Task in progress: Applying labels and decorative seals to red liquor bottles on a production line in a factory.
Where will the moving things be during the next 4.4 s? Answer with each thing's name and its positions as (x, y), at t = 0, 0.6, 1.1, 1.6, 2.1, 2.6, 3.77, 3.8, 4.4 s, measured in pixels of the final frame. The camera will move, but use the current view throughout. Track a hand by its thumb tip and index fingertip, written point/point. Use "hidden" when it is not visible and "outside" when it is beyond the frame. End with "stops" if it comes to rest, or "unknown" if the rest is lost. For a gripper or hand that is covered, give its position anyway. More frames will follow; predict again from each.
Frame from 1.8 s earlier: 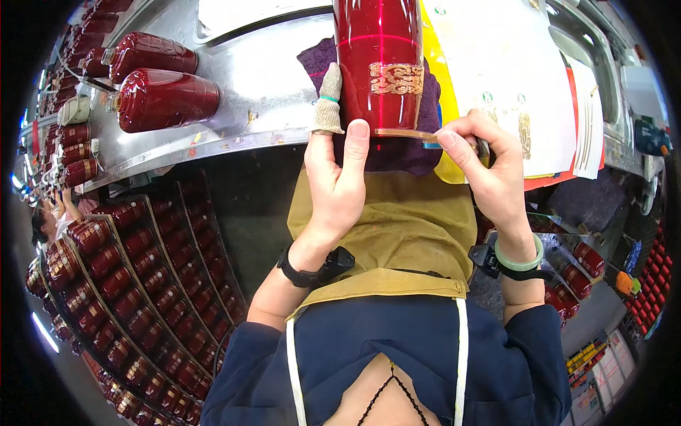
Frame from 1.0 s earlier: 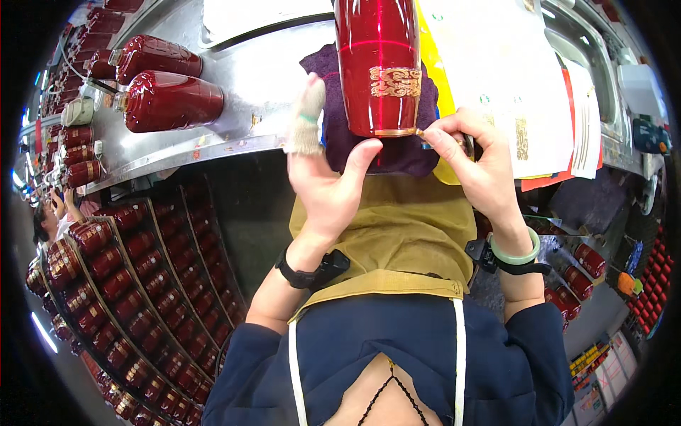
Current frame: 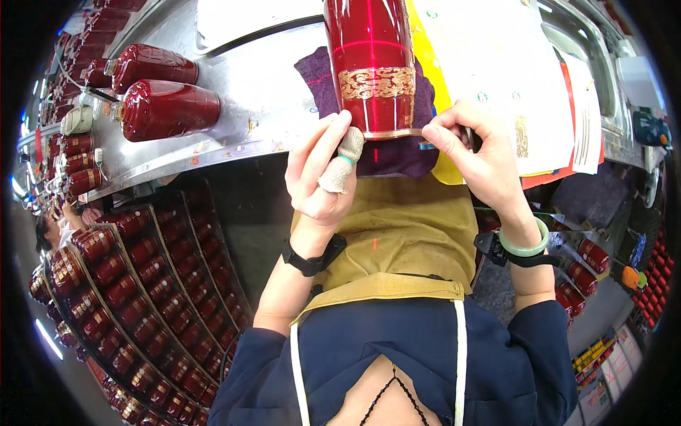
thin gold strip: (392, 134) (398, 133) (396, 133) (391, 133) (405, 130) (395, 134) (393, 133) (389, 134) (400, 131)
left hand: (352, 137)/(347, 123) (374, 131)/(375, 120) (369, 133)/(367, 118) (361, 132)/(348, 113) (381, 132)/(374, 109) (361, 133)/(352, 113) (367, 129)/(359, 108) (363, 130)/(354, 110) (377, 131)/(377, 113)

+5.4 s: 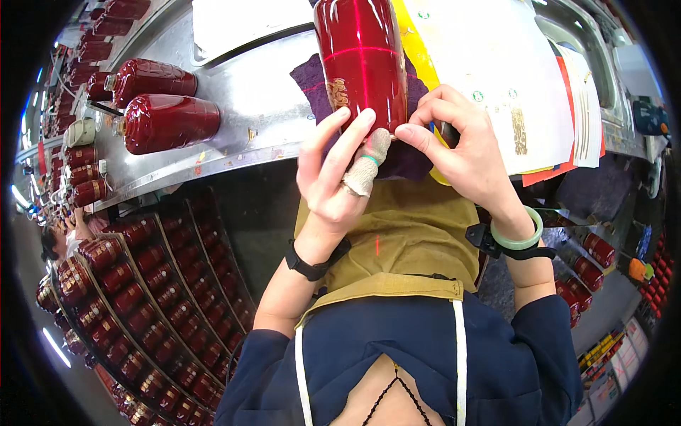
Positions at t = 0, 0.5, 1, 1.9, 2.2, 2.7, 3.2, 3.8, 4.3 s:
dark scraper card: (448, 134) (446, 126) (441, 130) (444, 144) (442, 138) (412, 157) (412, 156) (413, 157) (423, 150)
thin gold strip: (389, 136) (385, 137) (382, 138) (369, 139) (379, 138) (372, 138) (375, 138) (375, 140) (387, 138)
left hand: (374, 137)/(373, 121) (354, 139)/(351, 127) (346, 138)/(333, 122) (376, 149)/(353, 125) (395, 145)/(353, 119) (353, 136)/(343, 108) (355, 133)/(349, 122) (350, 132)/(348, 121) (357, 135)/(351, 125)
right hand: (403, 132)/(414, 126) (400, 123)/(413, 126) (395, 132)/(404, 131) (441, 107)/(424, 107) (447, 116)/(441, 102) (412, 130)/(411, 121) (413, 129)/(411, 122) (412, 129)/(410, 121) (426, 125)/(425, 118)

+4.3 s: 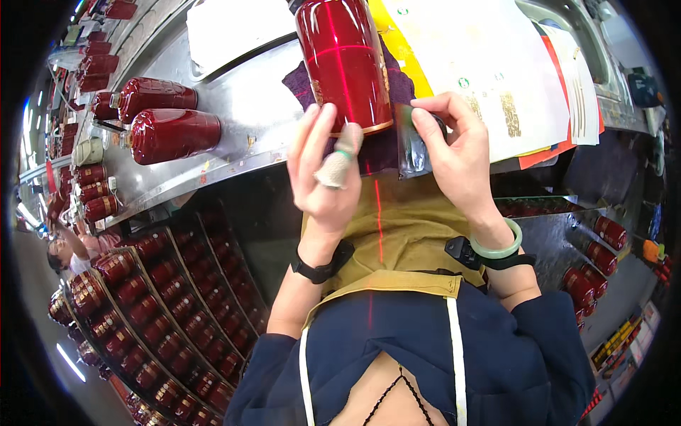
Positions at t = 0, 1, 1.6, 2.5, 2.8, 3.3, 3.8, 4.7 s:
dark scraper card: (413, 141) (403, 153) (436, 106) (407, 154) (420, 151) (447, 121) (403, 39) (413, 43)
thin gold strip: (370, 129) (350, 133) stops
square gold character label: hidden hidden hidden hidden hidden (326, 45) (354, 58) (355, 50)
left hand: (347, 132)/(340, 122) (319, 121)/(305, 100) (267, 27)/(239, 32) (243, 57)/(253, 35) (247, 58)/(256, 35) (327, 64)/(314, 25) (337, 49)/(321, 29) (317, 47)/(314, 31)
right hand: (414, 115)/(413, 109) (417, 118)/(420, 116) (452, 84)/(440, 85) (398, 134)/(365, 103) (403, 129)/(382, 95) (397, 110)/(401, 76) (355, 43)/(372, 6) (357, 39)/(373, 9)

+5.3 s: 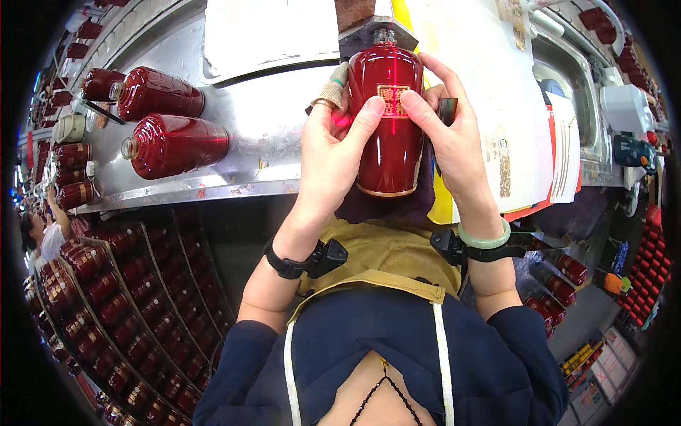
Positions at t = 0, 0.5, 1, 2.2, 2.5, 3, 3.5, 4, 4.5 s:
dark scraper card: (447, 111) (449, 110) (448, 110) (415, 160) (466, 113) (436, 103) (417, 55) (363, 108) (382, 133)
left hand: (380, 101)/(359, 66) (378, 97)/(359, 64) (373, 97)/(356, 66) (373, 100)/(356, 66) (341, 85)/(335, 63) (381, 99)/(354, 65) (400, 121)/(347, 71) (398, 181)/(325, 105) (396, 179)/(335, 107)
right hand: (401, 98)/(417, 62) (404, 97)/(416, 61) (415, 95)/(420, 63) (423, 133)/(425, 122) (473, 80)/(461, 72) (402, 101)/(413, 89) (425, 83)/(403, 54) (396, 115)/(380, 105) (410, 132)/(397, 122)

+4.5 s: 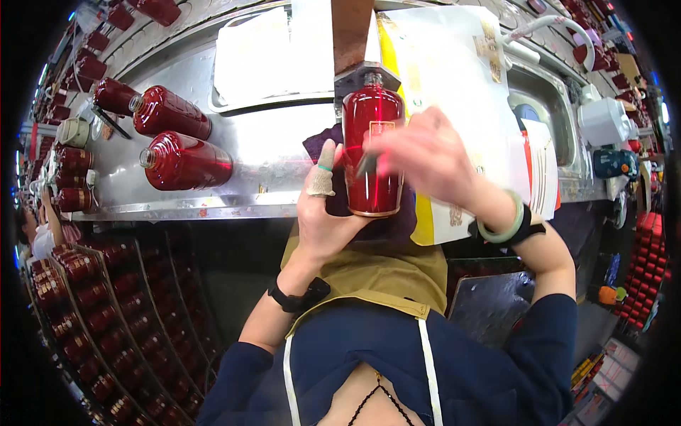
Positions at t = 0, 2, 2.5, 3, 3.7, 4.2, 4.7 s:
red liquor bottle: (373, 149) (547, 306) (540, 312) (549, 323) hidden hidden hidden
red liquor bottle: (187, 162) (187, 162) (187, 162) (187, 162) (187, 162) (276, 167) (381, 157)
dark scraper card: (368, 162) hidden hidden hidden (499, 212) (431, 199) (445, 176)
left hand: (381, 204)/(328, 140) (408, 158)/(404, 102) unknown
right hand: (392, 161)/(380, 152) (558, 309)/(556, 309) (551, 318)/(550, 319) (590, 275)/(592, 274) (468, 193)/(472, 182) (385, 225)/(396, 161) (369, 230)/(412, 135)

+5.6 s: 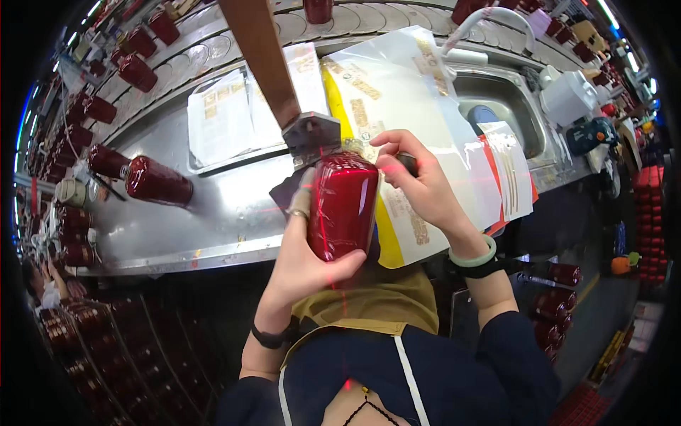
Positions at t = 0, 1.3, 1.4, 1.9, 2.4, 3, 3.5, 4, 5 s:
red liquor bottle: (343, 204) (491, 95) (490, 91) (494, 108) (347, 189) (330, 195) (321, 185) stops
dark scraper card: (405, 165) hidden hidden hidden (425, 176) (386, 171) (364, 168) (369, 140) (378, 83)
gold brand lettering decal: (263, 91) (263, 91) (263, 91) (263, 91) (263, 91) (263, 91) (263, 91) (263, 91) (347, 103)
left hand: (363, 248)/(322, 174) (185, 185)/(144, 206) (185, 177)/(152, 192) (188, 175)/(162, 185) (341, 258)/(314, 155) (345, 213)/(315, 184) (350, 211)/(310, 179) (359, 221)/(304, 173) (352, 224)/(307, 177)
right hand: (379, 163)/(377, 153) (499, 85)/(503, 86) (507, 82)/(512, 85) (540, 100)/(538, 106) (396, 134)/(402, 145) (340, 183)/(347, 143) (340, 167)/(338, 136) (302, 111)/(288, 95) (348, 89)/(355, 91)

